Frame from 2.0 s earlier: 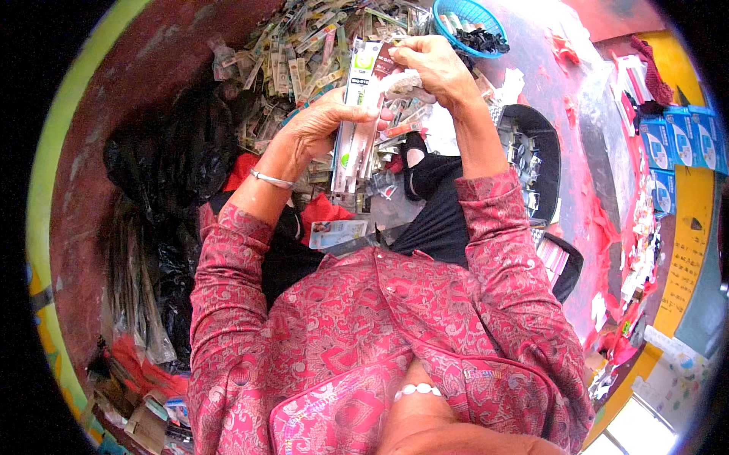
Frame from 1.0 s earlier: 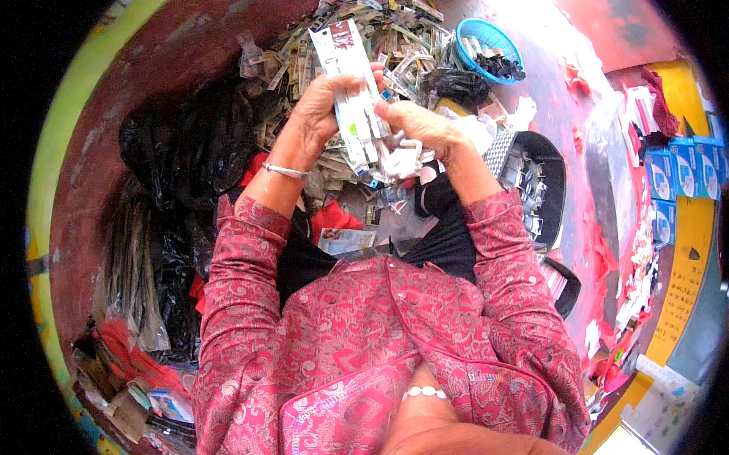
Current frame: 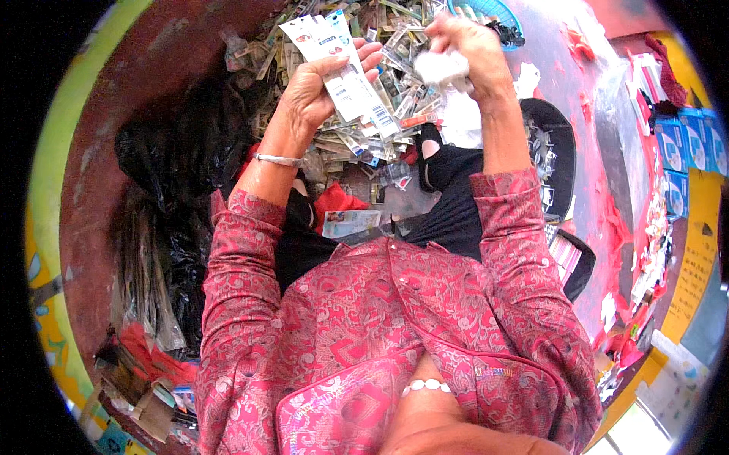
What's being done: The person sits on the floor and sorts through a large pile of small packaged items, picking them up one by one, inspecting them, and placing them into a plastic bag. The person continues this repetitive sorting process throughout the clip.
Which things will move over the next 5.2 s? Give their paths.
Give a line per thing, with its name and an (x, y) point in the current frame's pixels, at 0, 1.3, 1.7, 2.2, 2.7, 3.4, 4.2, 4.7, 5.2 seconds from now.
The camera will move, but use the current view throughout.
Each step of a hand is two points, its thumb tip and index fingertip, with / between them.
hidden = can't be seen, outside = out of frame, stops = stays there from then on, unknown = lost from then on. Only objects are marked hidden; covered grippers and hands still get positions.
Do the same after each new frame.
bundle of refill packets with red-brown label: (342, 73) (336, 77) (333, 81) (352, 85) (279, 76) (324, 97) (399, 48) (448, 77) (437, 57)
white wiping cloth: (442, 68) (380, 135) (391, 136) (421, 42) (453, 34) hidden hidden hidden hidden
left hand: (348, 58)/(363, 42) (337, 50)/(355, 56) (345, 61)/(368, 51) (377, 92)/(365, 79) (287, 55)/(293, 46) (326, 73)/(328, 70) (430, 60)/(424, 48) (450, 85)/(451, 95) (410, 64)/(425, 72)
right hand: (433, 26)/(422, 37) (360, 112)/(363, 116) (357, 114)/(345, 117) (429, 14)/(420, 16) outside (352, 83)/(354, 83) (425, 54)/(404, 52) (455, 66)/(430, 60) (446, 56)/(446, 51)

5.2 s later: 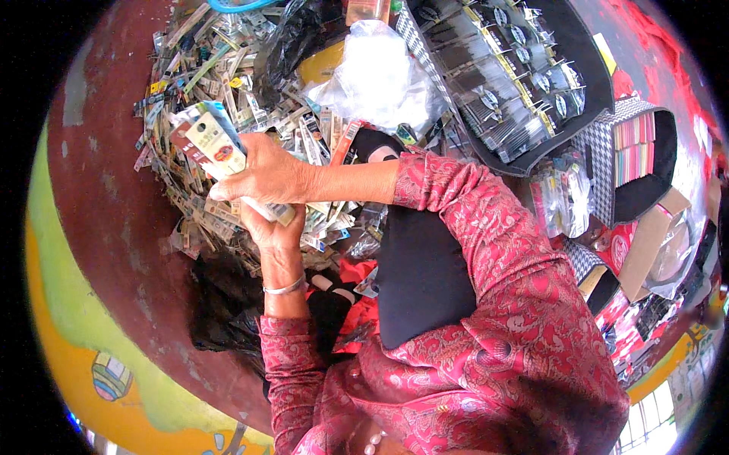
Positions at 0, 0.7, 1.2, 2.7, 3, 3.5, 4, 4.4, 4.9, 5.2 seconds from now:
bundle of refill packets with red-brown label: (231, 162) (415, 101) (371, 85) (384, 96) (380, 99) (408, 109) (404, 110) (408, 132) (387, 109) (376, 94)
translucent white plastic bag: (376, 77) (375, 85) (347, 100) (365, 77) (366, 73) (361, 90) (362, 91) (351, 95) (363, 95) (377, 97)
left hand: (237, 186)/(258, 163) (352, 126)/(345, 118) (369, 168)/(368, 160) (346, 145)/(334, 139) (344, 119)/(339, 127) (329, 124)/(322, 132) (326, 124)/(335, 130) (307, 118)/(315, 117) (349, 144)/(343, 152) (396, 164)/(402, 166)
right hand: (218, 194)/(213, 177) (398, 96)/(399, 95) (336, 78)/(322, 67) (366, 90)/(363, 74) (363, 96)/(358, 86) (390, 107)/(379, 87) (391, 106)/(376, 91) (396, 130)/(370, 124) (382, 86)/(381, 83) (380, 68)/(376, 74)

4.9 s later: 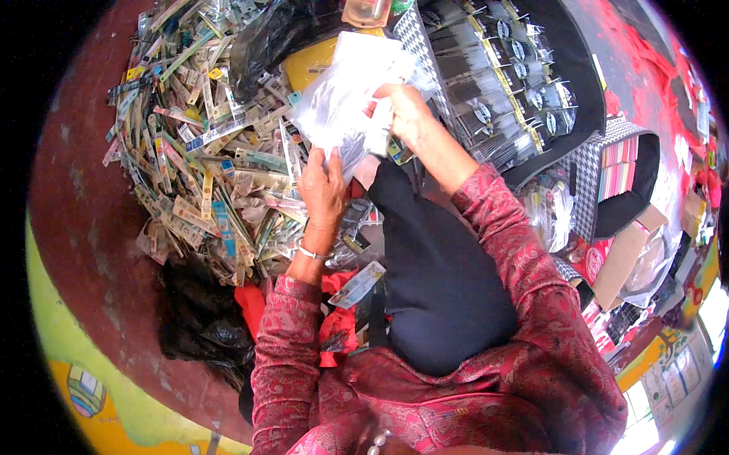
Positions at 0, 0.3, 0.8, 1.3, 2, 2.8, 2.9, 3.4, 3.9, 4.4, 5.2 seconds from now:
bundle of refill packets with red-brown label: (376, 114) (366, 97) (397, 108) (399, 102) hidden hidden hidden hidden hidden hidden hidden
translucent white plastic bag: (351, 97) (366, 100) (384, 106) (376, 99) (359, 111) stops
small black plastic bag: (269, 43) (269, 43) (269, 43) (269, 43) (269, 43) (269, 43) (269, 43) (269, 43) (269, 43) (269, 43) (313, 53)
bundle of refill packets with white, green and black labels: hidden hidden hidden hidden hidden (274, 90) (271, 91) (300, 124) (304, 84) (278, 89) (308, 113)
left hand: (335, 150)/(327, 158) (384, 174)/(390, 177) (403, 184)/(413, 185) (420, 179)/(400, 163) (252, 301)/(266, 307) (188, 327)/(192, 312) (188, 330)/(191, 315) (204, 328)/(209, 320) (205, 322)/(208, 316) (207, 321)/(211, 314) (211, 316)/(217, 310)
right hand: (374, 89)/(372, 85) (374, 70)/(367, 75) (395, 76)/(403, 67) (394, 98)/(410, 101) (321, 119)/(319, 117) (274, 109)/(291, 95) (272, 109)/(289, 96) (300, 151)/(316, 137) (324, 106)/(325, 97) (302, 93)/(301, 86) (333, 98)/(329, 90)

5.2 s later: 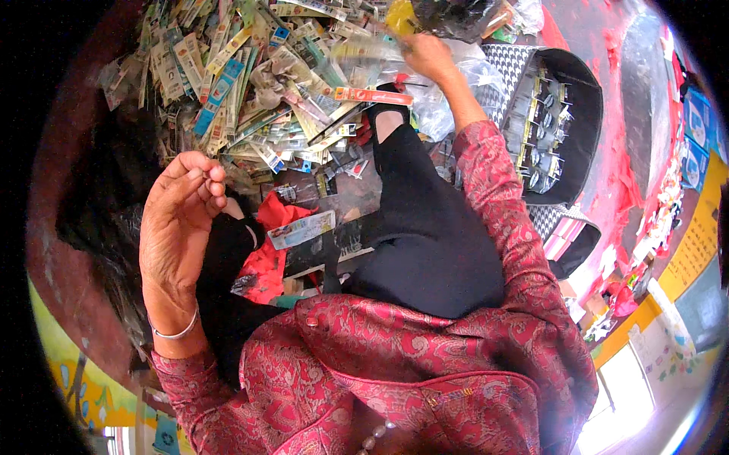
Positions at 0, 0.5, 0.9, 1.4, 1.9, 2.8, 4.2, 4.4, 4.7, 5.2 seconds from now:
bundle of refill packets with white, green and black labels: (374, 48) (384, 66) (378, 50) (417, 47) (317, 60) (131, 155) (118, 229) (111, 211) (170, 107) (102, 254)
clear empty wrapper: hidden hidden hidden hidden hidden hidden hidden hidden (96, 200) (100, 164)
left hand: (195, 168)/(205, 165) (200, 168)/(211, 164) (207, 162)/(216, 160) (210, 165)/(220, 162) (225, 152)/(233, 134) (93, 171)/(110, 158) (65, 219)/(79, 198) (55, 228)/(73, 194) (57, 204)/(72, 169) (75, 166)/(81, 156)
right hand: (406, 53)/(405, 45) (403, 78)/(402, 65) (397, 69)/(398, 56) (411, 46)/(400, 25) (305, 63)/(303, 52) (106, 167)/(137, 113) (82, 252)/(104, 186) (67, 208)/(87, 167) (90, 82)/(106, 71) unknown

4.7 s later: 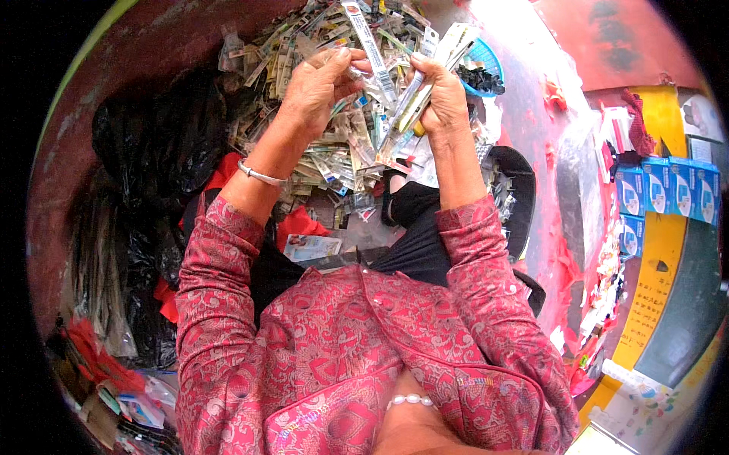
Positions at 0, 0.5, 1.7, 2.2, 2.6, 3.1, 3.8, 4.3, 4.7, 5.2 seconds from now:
bundle of refill packets with white, green and black labels: (427, 85) (431, 85) (401, 89) (468, 88) (457, 102) (442, 120) (437, 107) (405, 96) (397, 93) (386, 112)
clear empty wrapper: (359, 75) (323, 70) (364, 81) (321, 52) (263, 92) (194, 162) (230, 297) hidden hidden hidden
left hand: (344, 51)/(359, 56) (311, 54)/(317, 55) (376, 82)/(381, 87) (294, 52)/(297, 47) (320, 80)/(316, 95) (172, 82)/(185, 71) (230, 291)/(226, 278) (250, 122)/(249, 102) (410, 126)/(407, 114) (392, 125)/(403, 126)
right hand: (417, 58)/(414, 60) (442, 55)/(439, 54) (389, 71)/(396, 74) (489, 61)/(491, 72) (504, 59)/(507, 67) (463, 61)/(459, 62) (447, 70)/(448, 68) (395, 83)/(393, 78) (388, 88)/(383, 82) (392, 91)/(385, 92)

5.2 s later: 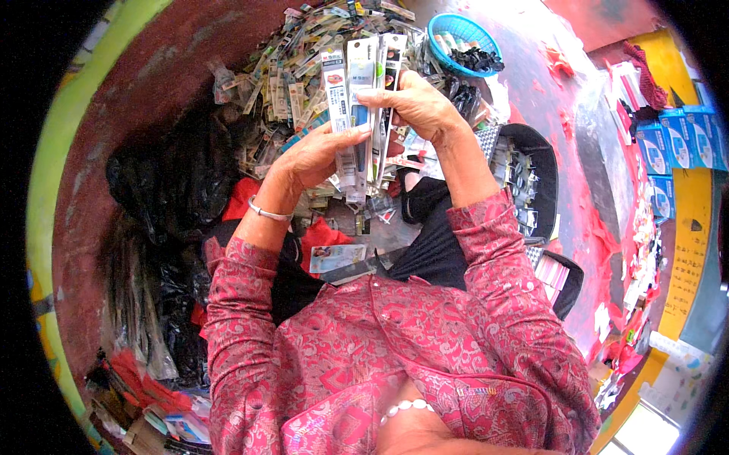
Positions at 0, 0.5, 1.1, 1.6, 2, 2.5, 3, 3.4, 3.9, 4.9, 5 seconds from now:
white wiping cloth: hidden hidden hidden hidden hidden hidden hidden hidden (361, 45) (330, 138) (350, 103)
bundle of refill packets with white, green and black labels: (362, 116) (364, 115) (354, 143) (308, 129) (245, 114) (246, 119) (265, 121) (263, 108) (292, 114) (327, 160) (335, 161)
single slim refill packet: hidden hidden hidden hidden hidden (371, 109) (274, 97) hidden hidden hidden hidden
left hand: (370, 128)/(387, 125) (375, 137)/(390, 131) (363, 135)/(383, 130) (323, 87)/(331, 93) (250, 71)/(261, 72) (251, 77)/(260, 77) (279, 95)/(292, 86) (279, 94)/(285, 87) (307, 99)/(311, 93) (350, 138)/(358, 127) (361, 159)/(369, 142)
right hand: (359, 94)/(359, 96) (366, 79)/(355, 71) (341, 63)/(328, 64) (356, 43)/(348, 48) (373, 172)/(374, 171) (380, 83)/(382, 87) (277, 57)/(281, 67) (346, 141)/(350, 121) (395, 37)/(385, 33) (326, 96)/(327, 81) (364, 56)/(372, 47)

